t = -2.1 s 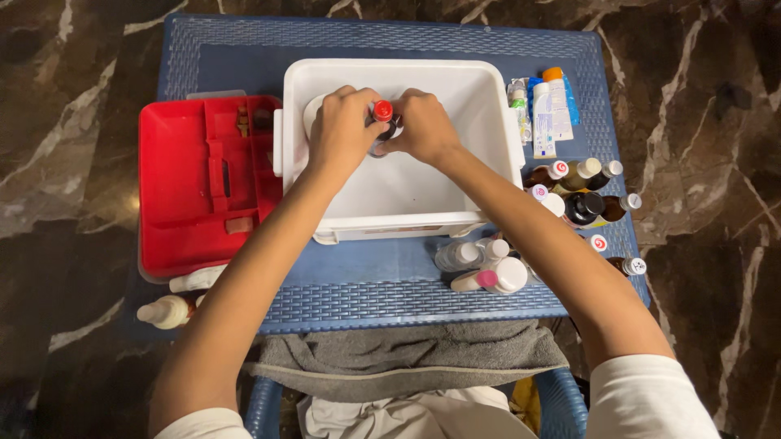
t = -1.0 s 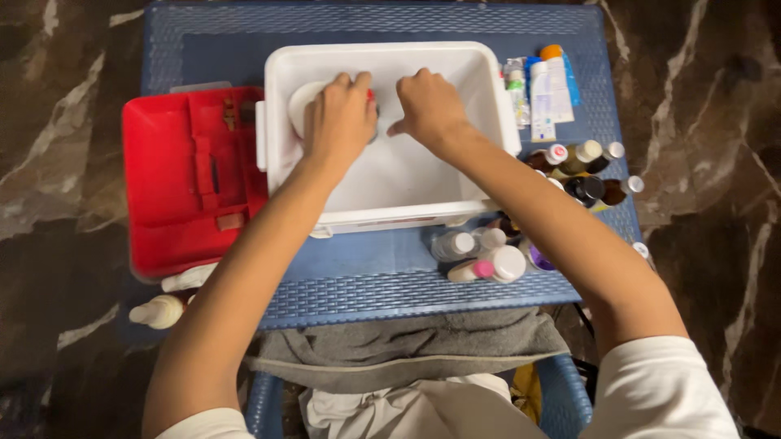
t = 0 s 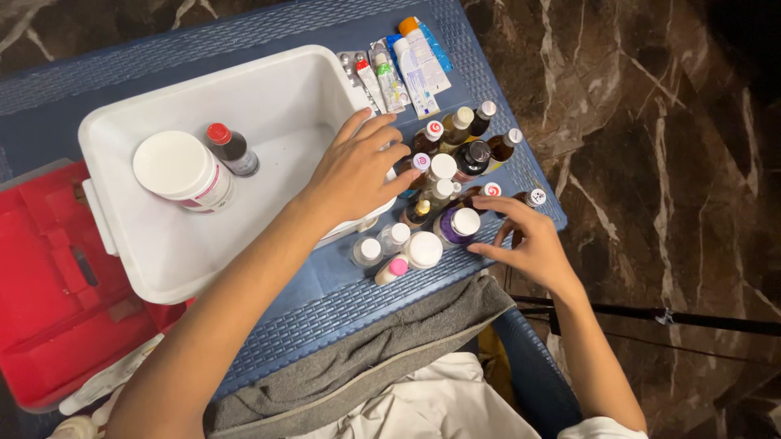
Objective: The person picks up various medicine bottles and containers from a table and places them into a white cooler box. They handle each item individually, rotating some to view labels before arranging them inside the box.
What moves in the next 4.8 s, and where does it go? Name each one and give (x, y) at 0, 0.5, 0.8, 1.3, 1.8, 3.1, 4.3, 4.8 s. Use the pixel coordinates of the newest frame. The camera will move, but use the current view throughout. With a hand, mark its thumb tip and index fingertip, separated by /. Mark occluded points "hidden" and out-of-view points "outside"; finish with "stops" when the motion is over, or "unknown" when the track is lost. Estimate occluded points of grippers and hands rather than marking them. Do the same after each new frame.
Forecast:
purple vitamin bottle with white cap: (458, 226) (458, 227) (472, 232) (535, 159) (313, 87) (172, 77) (258, 100) (313, 123)
left hand: (415, 175)/(404, 156) (414, 176)/(402, 159) (412, 174)/(400, 158) (380, 119)/(379, 82) (167, 81)/(221, 59) (102, 66)/(183, 58) (278, 135)/(240, 79) (275, 147)/(254, 102)
right hand: (473, 249)/(476, 205) (458, 245)/(463, 205) (480, 245)/(486, 200) (614, 121)/(560, 72) outside (238, 60)/(204, 51) (257, 104)/(254, 71) (327, 101)/(323, 93)

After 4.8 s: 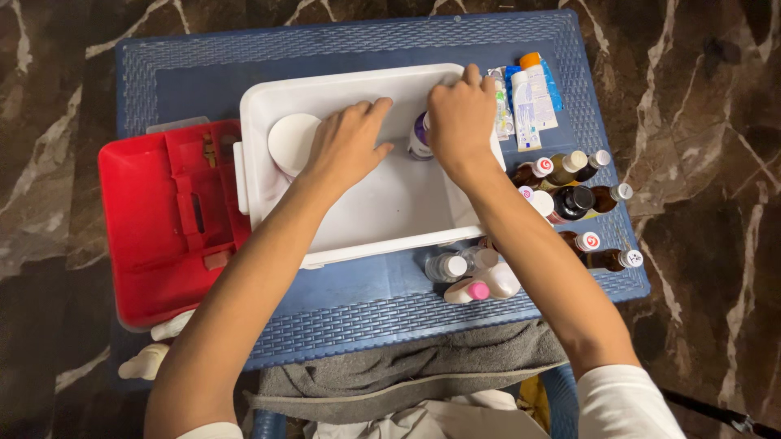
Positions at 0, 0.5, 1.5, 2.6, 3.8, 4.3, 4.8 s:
purple vitamin bottle with white cap: (422, 135) (421, 139) (440, 139) stops
black supplement bottle with red and white label: (571, 204) (571, 204) (567, 203) (597, 171) (421, 64) (393, 10) (392, 36)
left hand: (387, 147)/(385, 103) (387, 148)/(388, 103) (522, 197)/(533, 175) (586, 148)/(587, 128) (398, 69)/(403, 65) (378, 18)/outside (362, 41)/(383, 28)
right hand: (443, 120)/(443, 112) (422, 130)/(431, 105) (592, 209)/(600, 191) (632, 169)/(670, 119) (411, 102)/(398, 24) (404, 56)/outside (423, 59)/(412, 14)

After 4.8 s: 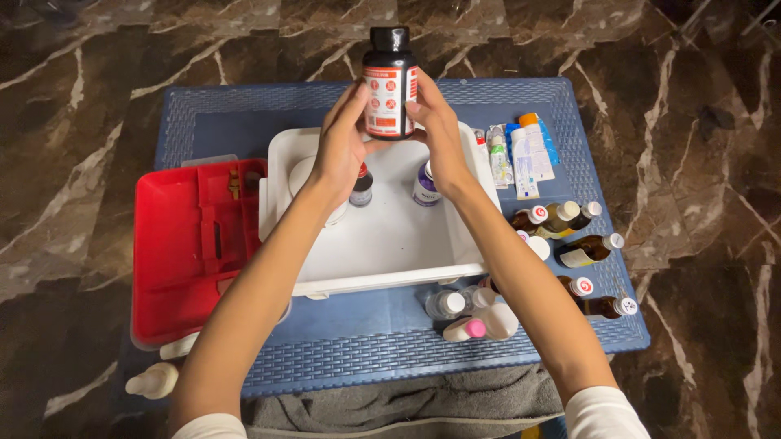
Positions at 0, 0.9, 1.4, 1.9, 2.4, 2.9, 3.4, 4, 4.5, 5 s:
black supplement bottle with red and white label: (389, 85) (382, 85) (392, 79) (394, 89) (400, 120) (416, 181) (432, 207) (424, 215) stops
left hand: (360, 90)/(381, 79) (368, 96)/(365, 72) (361, 92)/(381, 93) (393, 120)/(378, 72) (408, 156)/(386, 103) (397, 191)/(395, 131) (403, 184)/(407, 145) (409, 181)/(417, 148) (488, 211)/(501, 182) (493, 215)/(508, 185)
right hand: (416, 108)/(409, 67) (379, 140)/(410, 72) (406, 125)/(419, 74) (389, 138)/(393, 94) (402, 127)/(413, 87) (428, 189)/(422, 157) (439, 208)/(454, 186) (516, 179)/(536, 150) (512, 256)/(508, 226) (499, 262)/(505, 235)

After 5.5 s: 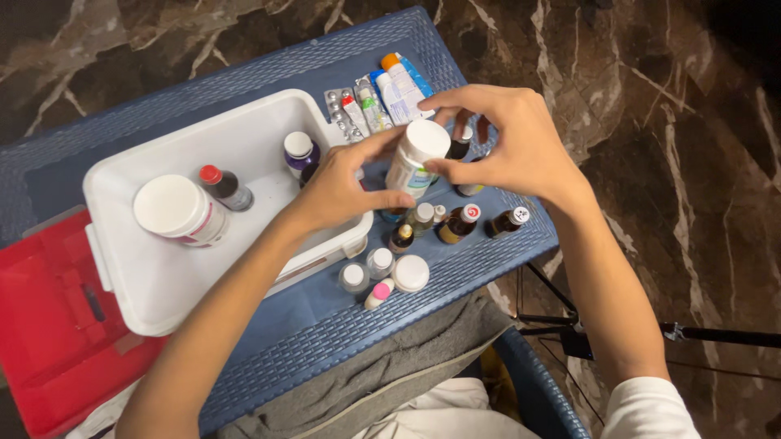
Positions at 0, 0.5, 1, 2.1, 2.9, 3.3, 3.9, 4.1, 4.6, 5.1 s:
white pill bottle with green and blue label: (416, 160) (312, 255) (234, 231) (195, 239) (192, 243) (193, 238) (188, 214) (194, 210) (199, 214) (233, 193)
left hand: (408, 202)/(406, 136) (366, 229)/(378, 182) (290, 212)/(306, 180) (277, 320)/(271, 299) (278, 326)/(276, 303) (330, 288)/(331, 265) (280, 201)/(272, 159) (279, 196)/(273, 169) (281, 199)/(267, 167) (277, 192)/(246, 157)
right hand: (441, 169)/(429, 115) (356, 173)/(307, 147) (404, 86)/(269, 81) (263, 214)/(240, 176) (261, 221)/(241, 185) (267, 204)/(249, 165) (251, 171)/(239, 137) (253, 174)/(245, 143) (258, 179)/(245, 136) (281, 179)/(270, 155)

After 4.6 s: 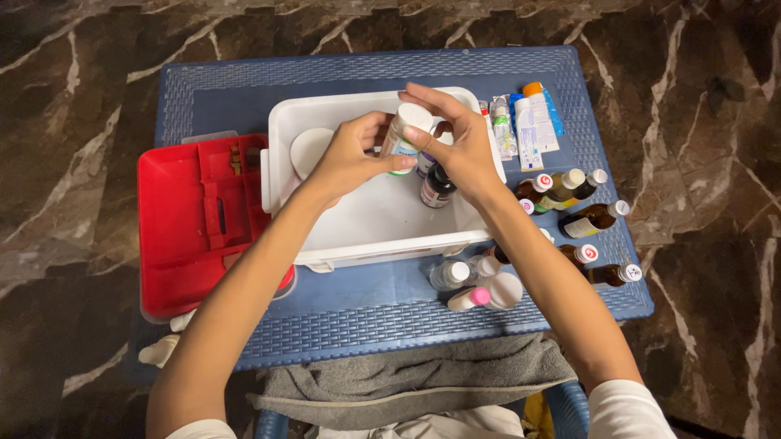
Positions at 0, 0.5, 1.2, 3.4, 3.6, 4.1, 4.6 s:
white pill bottle with green and blue label: (405, 139) (415, 138) (398, 156) hidden hidden hidden hidden
left hand: (411, 163)/(405, 130) (394, 157)/(384, 115) (391, 166)/(382, 120) unknown
right hand: (407, 136)/(410, 95) (407, 146)/(409, 121) (408, 155)/(396, 137) (574, 253)/(584, 254) (580, 271)/(598, 249) (575, 279)/(592, 255) (591, 288)/(616, 258)

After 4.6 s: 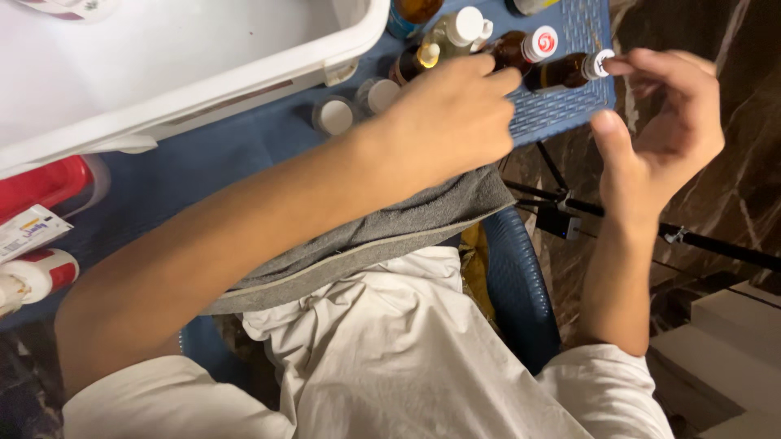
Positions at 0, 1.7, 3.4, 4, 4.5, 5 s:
left hand: (443, 155)/(454, 132) outside outside unknown
right hand: (586, 118)/(642, 58) outside outside outside outside outside

